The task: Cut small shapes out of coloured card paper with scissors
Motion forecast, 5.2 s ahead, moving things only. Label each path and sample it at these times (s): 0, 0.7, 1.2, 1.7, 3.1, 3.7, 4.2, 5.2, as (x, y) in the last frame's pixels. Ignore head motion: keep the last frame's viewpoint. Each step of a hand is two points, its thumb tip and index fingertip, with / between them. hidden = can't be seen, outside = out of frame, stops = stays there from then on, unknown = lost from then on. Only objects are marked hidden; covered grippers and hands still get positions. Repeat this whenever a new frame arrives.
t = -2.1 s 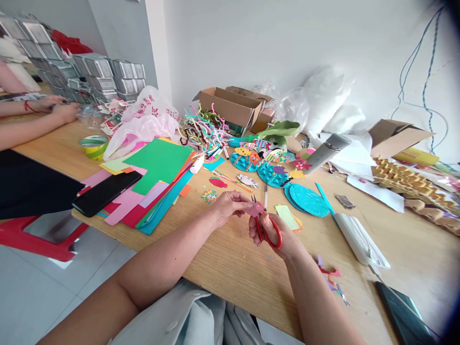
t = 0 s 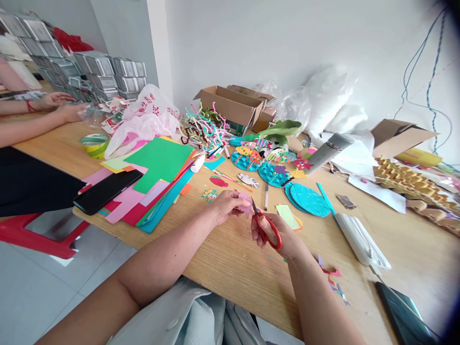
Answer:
right hand: (256, 216)/(254, 232) (256, 218)/(255, 232) (254, 220)/(256, 234) (254, 218)/(257, 233) (251, 218)/(254, 231) (252, 219)/(255, 232) (252, 220)/(257, 233) (249, 226)/(257, 235)

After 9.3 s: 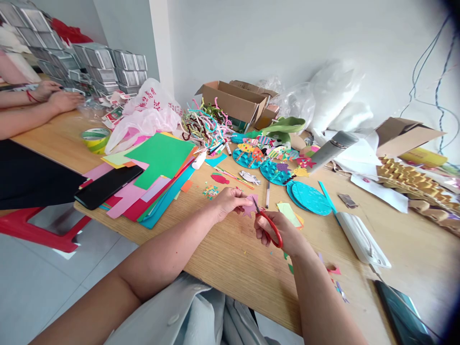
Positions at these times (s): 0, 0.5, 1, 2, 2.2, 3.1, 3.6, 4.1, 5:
small pink card piece: (249, 205) (249, 206) (249, 207) (247, 208) (247, 208) (246, 209) (246, 205) (245, 194) (244, 192)

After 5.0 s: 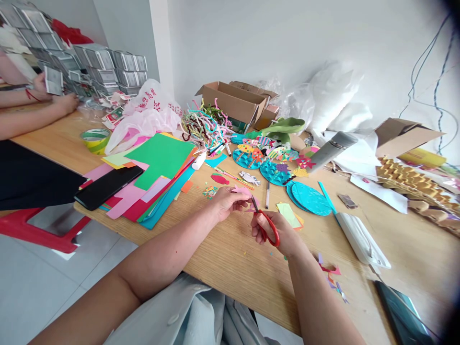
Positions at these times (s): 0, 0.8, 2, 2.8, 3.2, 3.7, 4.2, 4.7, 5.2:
small pink card piece: (244, 193) (244, 194) (246, 196) (247, 202) (247, 205) (246, 206) stops

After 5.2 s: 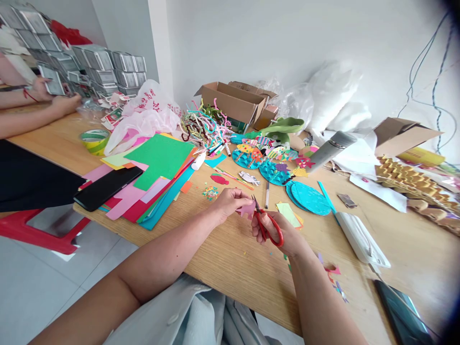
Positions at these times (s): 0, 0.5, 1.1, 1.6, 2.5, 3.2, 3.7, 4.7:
red-handled scissors: (264, 222) (264, 222) (265, 221) (266, 222) (276, 212) (274, 212) (256, 212) (308, 246)
small pink card piece: (247, 209) (249, 209) (250, 209) (250, 209) (249, 214) (251, 213) (242, 186) (246, 190)
left hand: (255, 202)/(251, 203) (256, 202)/(252, 204) (257, 202)/(253, 204) (257, 202)/(253, 204) (260, 206)/(255, 210) (261, 205)/(255, 207) (239, 182)/(234, 185) (245, 187)/(241, 191)
right hand: (259, 214)/(255, 228) (259, 212)/(255, 227) (259, 212)/(255, 227) (258, 212)/(256, 227) (257, 208)/(262, 210) (258, 209)/(263, 211) (250, 212)/(250, 203) (300, 242)/(308, 241)

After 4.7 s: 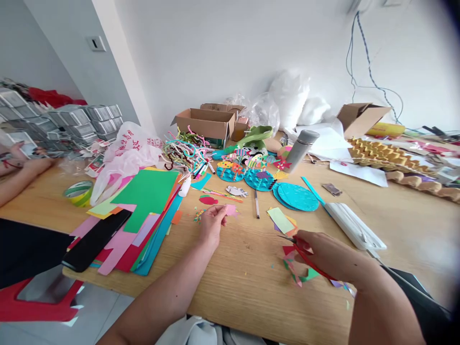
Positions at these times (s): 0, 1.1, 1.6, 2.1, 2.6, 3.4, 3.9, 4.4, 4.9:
red-handled scissors: (302, 251) (286, 216) (288, 216) (279, 216) (282, 214) (266, 224) (268, 214) (265, 215) (262, 218)
small pink card piece: (230, 210) (219, 201) (203, 198) stops
small light green card piece: (280, 219) (280, 219) (280, 219) (272, 215) (274, 223) (252, 243) (242, 216) (235, 212) (236, 213)
left hand: (229, 207)/(228, 210) (216, 202)/(216, 205) (200, 198)/(198, 198) (207, 199)/(205, 186) (209, 200)/(208, 190) (249, 229)/(248, 225) (239, 217)/(236, 215) (240, 215)/(239, 218) (241, 217)/(241, 217)
right hand: (294, 249)/(300, 246) (274, 204)/(279, 207) (286, 217)/(289, 216) (280, 216)/(279, 214) (283, 214)/(279, 212) (251, 226)/(256, 221) (253, 215)/(260, 213) (247, 218)/(255, 213) (244, 220)/(253, 216)

